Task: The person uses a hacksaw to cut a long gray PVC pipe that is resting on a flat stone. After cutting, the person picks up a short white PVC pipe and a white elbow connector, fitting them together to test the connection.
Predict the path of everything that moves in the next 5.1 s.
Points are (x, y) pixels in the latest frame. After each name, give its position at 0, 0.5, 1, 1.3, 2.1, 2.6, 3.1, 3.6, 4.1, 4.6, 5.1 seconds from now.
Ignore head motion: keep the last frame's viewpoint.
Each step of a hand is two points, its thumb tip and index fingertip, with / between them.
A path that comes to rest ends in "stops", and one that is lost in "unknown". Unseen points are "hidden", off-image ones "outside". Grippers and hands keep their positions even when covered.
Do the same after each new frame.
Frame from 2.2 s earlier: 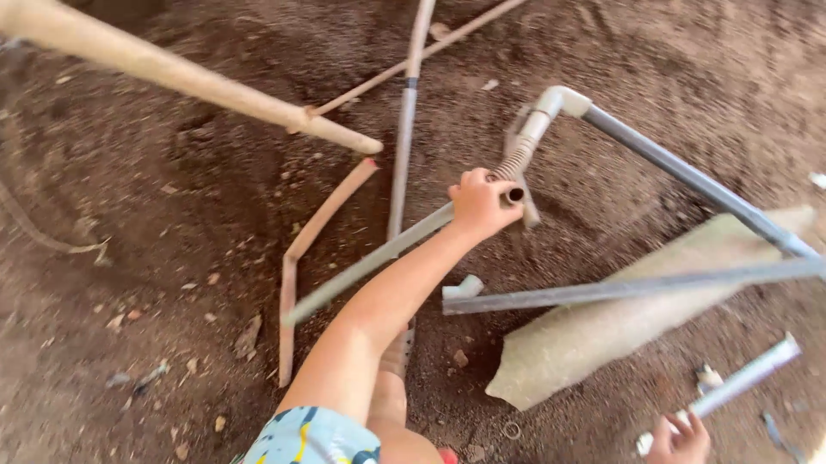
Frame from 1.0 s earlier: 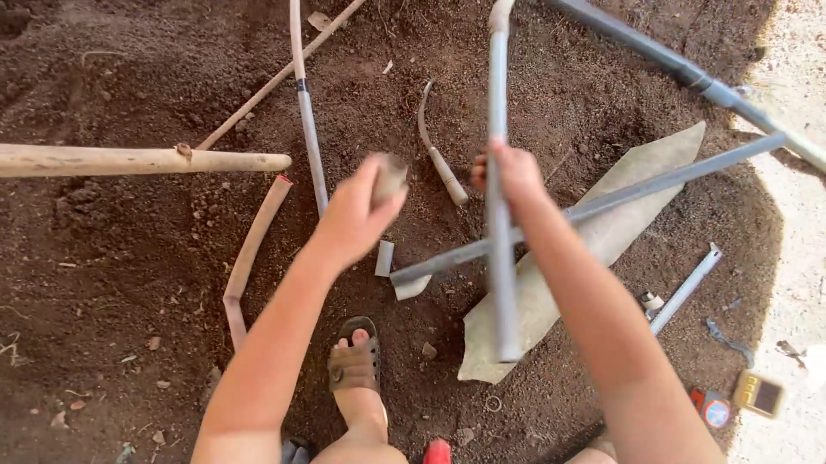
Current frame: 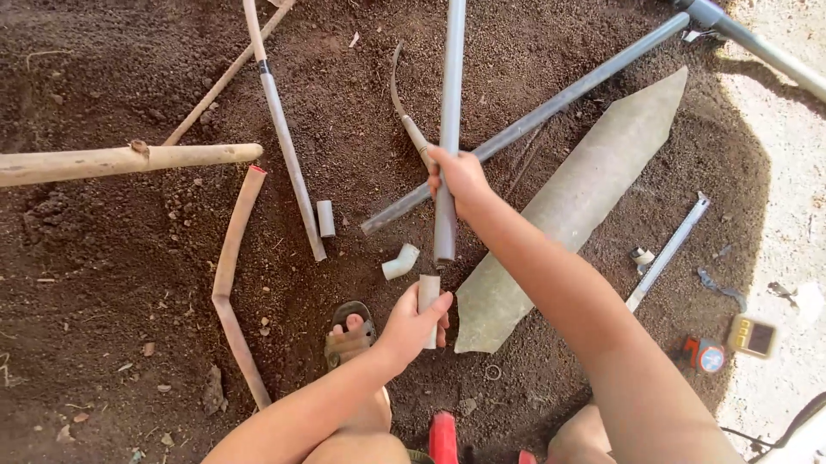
light gray PVC pipe with corrugated hose: (452, 97) (437, 107) (439, 110) (440, 112) (439, 116) (439, 117) (444, 118) (439, 122) (441, 120) (439, 120) (434, 113)
left hand: (448, 293)/(445, 296) (432, 273)/(434, 282) (431, 271)/(429, 268) (435, 270)/(434, 269) (435, 268)/(436, 269) (438, 266)/(438, 276) (440, 268)/(433, 267) (447, 270)/(444, 278) (448, 262)/(445, 276) stops
right hand: (427, 146)/(432, 165) (411, 156)/(416, 171) (414, 160)/(419, 175) (416, 161)/(421, 174) (418, 163)/(423, 175) (417, 163)/(423, 172) (424, 166)/(431, 174) (421, 171)/(427, 181) stops

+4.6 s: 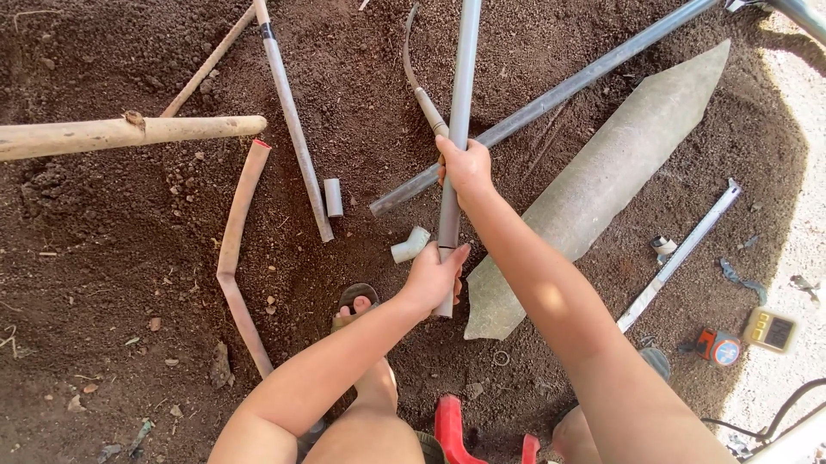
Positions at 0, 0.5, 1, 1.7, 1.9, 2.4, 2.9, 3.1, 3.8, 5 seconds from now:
light gray PVC pipe with corrugated hose: (463, 88) (459, 79) (462, 76) (480, 82) (477, 78) (481, 78) (480, 63) (476, 65) (468, 71) (465, 75)
short white PVC pipe: (445, 282) (446, 281) (438, 278) (359, 229) (361, 208) (365, 203) stops
short gray PVC pipe: (333, 197) (333, 197) (333, 197) (333, 197) (333, 197) (333, 189) (417, 243) (448, 274) (442, 257) (442, 259)
left hand: (463, 246)/(457, 261) (463, 245)/(456, 258) (458, 250)/(450, 257) (361, 217)/(337, 203) (357, 202)/(335, 188) (349, 191)/(328, 195) (418, 243)/(415, 236) (445, 277)/(451, 261) (441, 248)/(446, 254) (442, 227)/(457, 240)
right hand: (440, 139)/(446, 151) (436, 144)/(443, 155) (428, 216)/(449, 212) (460, 220)/(482, 211) (460, 221)/(482, 211) (462, 218)/(484, 212) (443, 194)/(465, 193) (438, 179)/(456, 182) (429, 190)/(445, 197) (427, 193)/(445, 202)

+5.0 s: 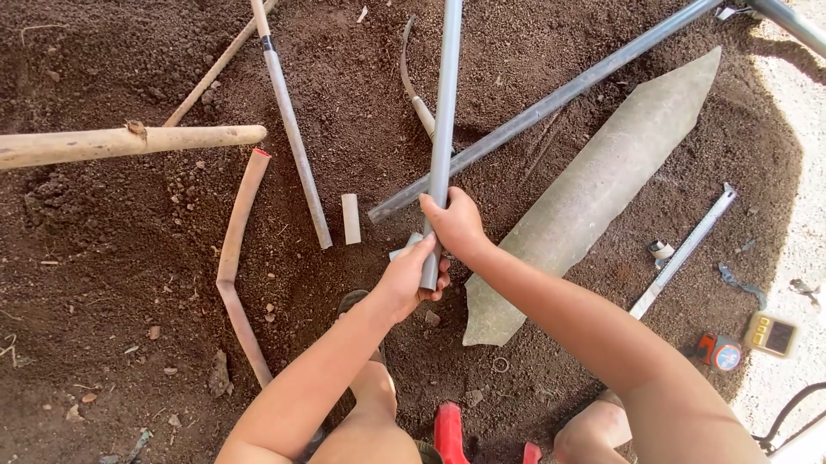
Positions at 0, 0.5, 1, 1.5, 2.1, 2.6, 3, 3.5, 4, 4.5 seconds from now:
light gray PVC pipe with corrugated hose: (447, 88) (446, 91) (444, 93) (456, 88) (519, 88) (478, 88) (434, 91) (429, 96) (473, 96) (418, 72)
short gray PVC pipe: (430, 263) (428, 264) (432, 270) (414, 273) (394, 232) stops
left hand: (429, 232)/(444, 245) (427, 227)/(443, 241) (432, 235)/(444, 247) (411, 239)/(419, 245) (373, 223)/(364, 209) (409, 220)/(391, 205) (399, 203)/(413, 216) (383, 199)/(396, 208) (424, 224)/(442, 228) (397, 212)/(426, 209)
right hand: (414, 201)/(432, 209) (414, 200)/(433, 211) (409, 201)/(429, 212) (428, 204)/(445, 208) (515, 214)/(529, 215) (462, 224)/(475, 213) (429, 232)/(423, 226) (436, 219)/(420, 195) (687, 290)/(693, 282) (624, 252)/(628, 238)

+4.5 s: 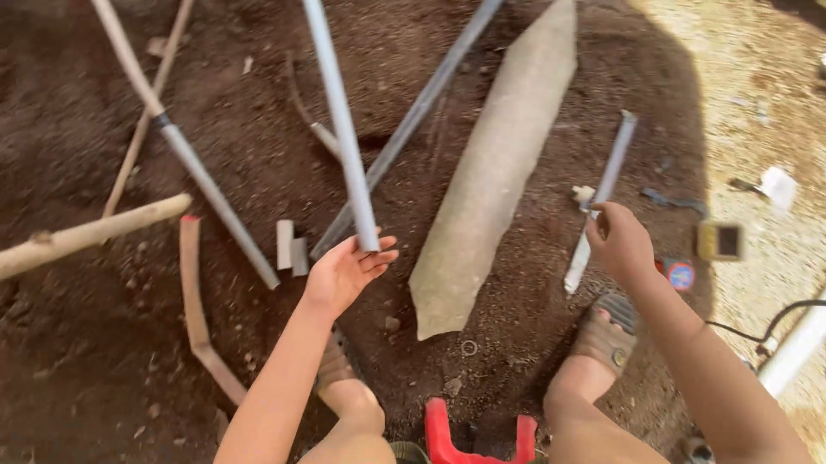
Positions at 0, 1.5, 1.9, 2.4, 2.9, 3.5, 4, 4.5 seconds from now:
light gray PVC pipe with corrugated hose: (337, 103) (433, 101) (453, 110) (459, 116) (454, 114) (454, 115) (447, 121) (432, 123)
white PVC elbow connector: hidden (520, 266) (539, 272) (533, 272) (529, 268) (525, 266) (524, 269) (491, 282)
left hand: (349, 239)/(379, 230) (471, 231)/(481, 228) (506, 233)/(509, 229) (516, 231)/(514, 228) (513, 230)/(513, 228) (511, 232)/(514, 235) (502, 238)/(503, 236) (482, 244)/(479, 237)
right hand: (592, 229)/(593, 214) (515, 290)/(518, 253) (525, 293)/(532, 257) (513, 288)/(531, 260) (507, 279)/(526, 261) (503, 274)/(524, 251) (508, 277)/(524, 255) (476, 287)/(495, 264)

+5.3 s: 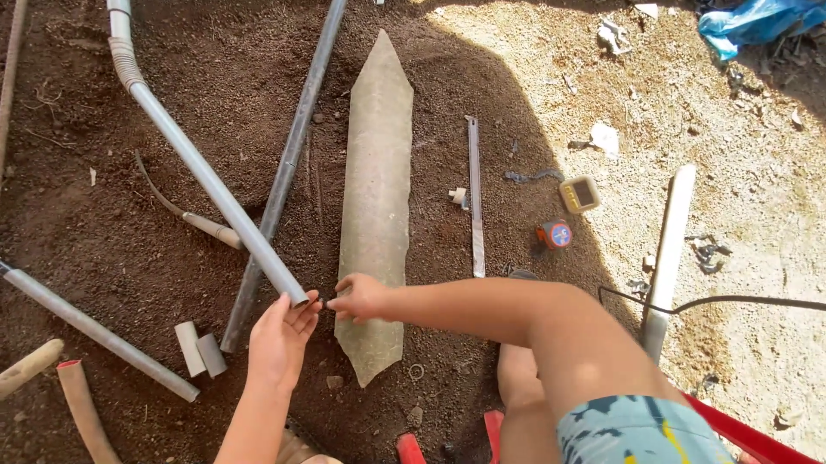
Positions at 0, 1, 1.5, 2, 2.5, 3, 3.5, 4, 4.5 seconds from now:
light gray PVC pipe with corrugated hose: (210, 183) (220, 184) (196, 200) (180, 215) (136, 241) (89, 257) (122, 241) (146, 221) (156, 218)
left hand: (283, 298)/(292, 295) (292, 295)/(306, 294) (280, 310)/(295, 308) (249, 330)/(284, 321) (212, 353)/(246, 345) (132, 395)/(162, 387) (154, 382)/(160, 392) (172, 374)/(158, 402) (214, 319)/(180, 319)
right hand: (332, 306)/(341, 292) (473, 252)/(487, 252) (478, 241)/(489, 240) (436, 227)/(439, 212) (350, 236)/(328, 196) (309, 271)/(272, 255) (397, 232)/(375, 211) (491, 221)/(497, 193) (487, 237)/(489, 201)

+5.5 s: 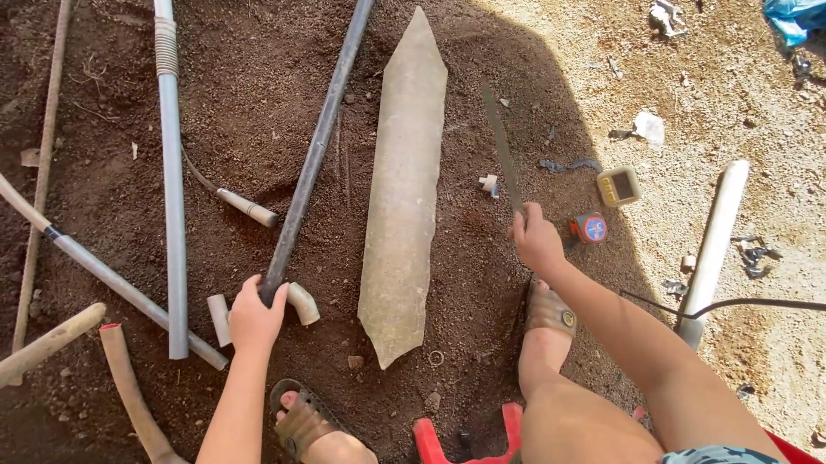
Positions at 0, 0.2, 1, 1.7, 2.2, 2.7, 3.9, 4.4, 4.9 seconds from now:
long dark gray PVC pipe: (320, 139) (318, 144) (389, 149) (407, 178) (403, 184) (399, 187) (393, 212) stops
hacksaw blade: (505, 157) (479, 161) (522, 136) (416, 149) (377, 187) (379, 193) (384, 191) (434, 218) (375, 184)
left hand: (283, 285)/(256, 279) (286, 277)/(264, 275) (347, 288)/(344, 294) (340, 325)/(333, 335) (333, 335)/(325, 346) (337, 321)/(325, 327) (386, 234)/(367, 255) (392, 229)/(380, 252) (390, 230)/(376, 252)
right hand: (517, 216)/(518, 212) (509, 223)/(512, 216) (522, 202)/(513, 201) (462, 201)/(464, 205) (437, 223)/(441, 222) (437, 229)/(443, 228) (441, 227)/(450, 232) (486, 253)/(490, 252) (429, 221)/(440, 224)

